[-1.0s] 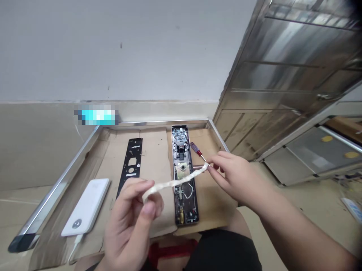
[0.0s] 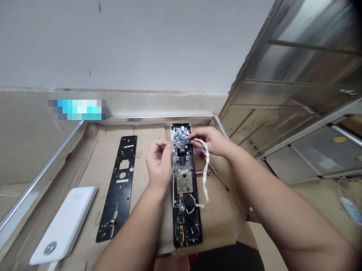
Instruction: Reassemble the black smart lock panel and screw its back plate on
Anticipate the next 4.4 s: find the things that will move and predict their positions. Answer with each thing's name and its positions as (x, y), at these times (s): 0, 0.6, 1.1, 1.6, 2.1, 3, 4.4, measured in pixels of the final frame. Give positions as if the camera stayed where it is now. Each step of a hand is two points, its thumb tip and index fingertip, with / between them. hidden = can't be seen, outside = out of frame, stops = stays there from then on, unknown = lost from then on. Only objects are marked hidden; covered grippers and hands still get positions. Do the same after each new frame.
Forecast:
white wrapped cable with connectors: (206, 164) (197, 158) (205, 153) (208, 154) (212, 157) (242, 125) hidden
left hand: (170, 146)/(171, 148) (178, 146)/(175, 144) (175, 144)/(175, 144) unknown
right hand: (191, 144)/(187, 142) (192, 141)/(191, 140) (191, 138)/(194, 135) (192, 138)/(192, 136) (194, 136)/(194, 131) (287, 94)/(289, 81) (192, 142)/(191, 145)

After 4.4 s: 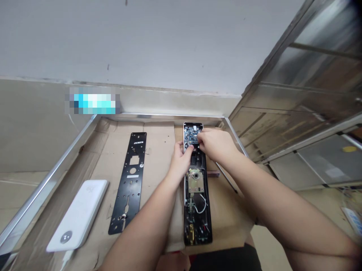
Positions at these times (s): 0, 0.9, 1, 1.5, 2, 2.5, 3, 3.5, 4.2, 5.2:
white wrapped cable with connectors: hidden (229, 141) (228, 141) (230, 144) (231, 142) hidden hidden hidden hidden (227, 113)
left hand: (193, 145)/(186, 142) (201, 155)/(187, 143) (201, 155)/(187, 143) (202, 157)/(188, 142) (202, 157)/(190, 141) (201, 156)/(189, 142) (201, 157)/(189, 142) (203, 158)/(190, 142) (201, 157)/(188, 142) (188, 149)/(184, 140)
right hand: (204, 142)/(202, 145) (200, 143)/(197, 141) (200, 143)/(197, 141) (201, 142)/(198, 140) (201, 142)/(197, 141) (203, 143)/(202, 143) (203, 142)/(202, 144) (201, 141)/(201, 144) (201, 142)/(201, 143) (221, 128)/(214, 123)

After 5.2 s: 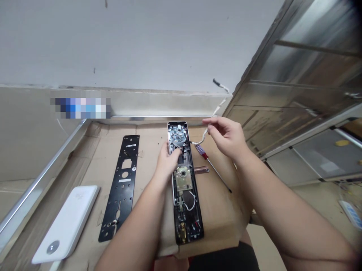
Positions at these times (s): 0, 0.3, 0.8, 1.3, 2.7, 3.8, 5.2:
white wrapped cable with connectors: (215, 113) (204, 118) (198, 137) (194, 142) (197, 160) hidden (193, 163)
black metal back plate: hidden hidden hidden hidden (124, 179) (176, 185) (183, 177)
left hand: (180, 150)/(177, 141) (183, 148)/(177, 141) (179, 146)/(172, 138) (181, 150)/(169, 137) (134, 179)/(119, 170) (182, 192)/(175, 158) (184, 166)/(184, 157)
right hand: (210, 128)/(203, 124) (195, 142)/(200, 136) (187, 152)/(188, 149) (187, 154)/(185, 150) (187, 157)/(183, 157) (182, 165)/(178, 167) (192, 158)/(193, 159)

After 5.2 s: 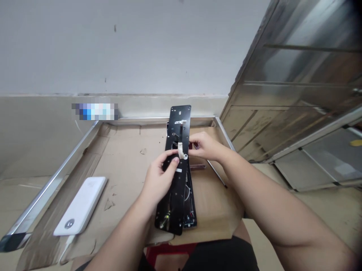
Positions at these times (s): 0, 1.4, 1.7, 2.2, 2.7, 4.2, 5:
white wrapped cable with connectors: (182, 153) (147, 179) stops
black smart lock panel body: (189, 184) (170, 178) (169, 179) (179, 175) stops
left hand: (178, 158)/(179, 152) (181, 166)/(171, 150) (179, 166)/(170, 151) (178, 169)/(171, 154) (179, 169)/(168, 155) (178, 172)/(168, 154) (176, 172)/(167, 155)
right hand: (186, 153)/(187, 154) (179, 142)/(177, 142) (178, 144)/(176, 143) (178, 145)/(176, 146) (178, 146)/(176, 145) (178, 147)/(177, 147) (181, 142)/(180, 139)

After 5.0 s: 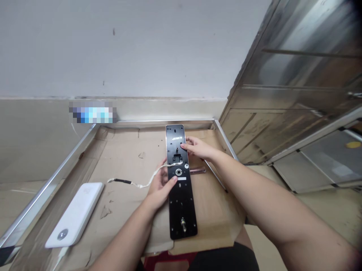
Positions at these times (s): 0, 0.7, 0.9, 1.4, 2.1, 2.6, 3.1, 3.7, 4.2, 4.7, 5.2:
screwdriver with purple and red handle: (211, 169) (211, 169) (211, 169) (211, 169) (211, 169) (211, 169) (211, 169) (211, 169) (211, 169) (205, 160) (207, 140)
left hand: (176, 177)/(167, 159) (177, 178)/(170, 165) (180, 203)/(174, 172) (178, 209)/(170, 174) (177, 209)/(170, 175) (177, 209)/(170, 175) (174, 199)/(172, 174) (173, 193)/(174, 175) (146, 151)/(147, 148) (158, 147)/(159, 146) (159, 142)/(160, 142)
right hand: (180, 145)/(180, 143) (180, 145)/(180, 144) (180, 145)/(181, 143) (181, 145)/(181, 143) (180, 145)/(181, 144) (180, 146)/(181, 144) (182, 148)/(182, 144) (185, 142)/(185, 145) (200, 156)/(201, 146) (199, 156)/(196, 149) (209, 133)/(213, 118)

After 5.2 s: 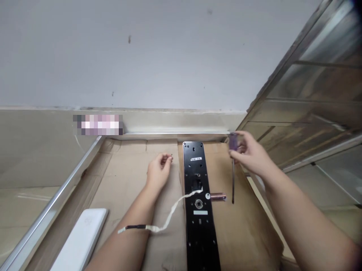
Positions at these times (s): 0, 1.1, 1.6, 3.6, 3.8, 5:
screwdriver with purple and red handle: (233, 164) (234, 147) (224, 150) (210, 119) (210, 120) (208, 128)
tiny screw: (171, 156) (186, 167) (183, 166) (184, 147) (184, 147) (184, 150)
left hand: (171, 158)/(171, 158) (186, 170)/(184, 168) (182, 170)/(180, 168) (194, 176)/(189, 157) stops
right hand: (230, 153)/(234, 134) (244, 140)/(271, 128) (235, 140)/(254, 137) (208, 121)/(245, 77) (209, 121)/(245, 78) (217, 119)/(241, 89)

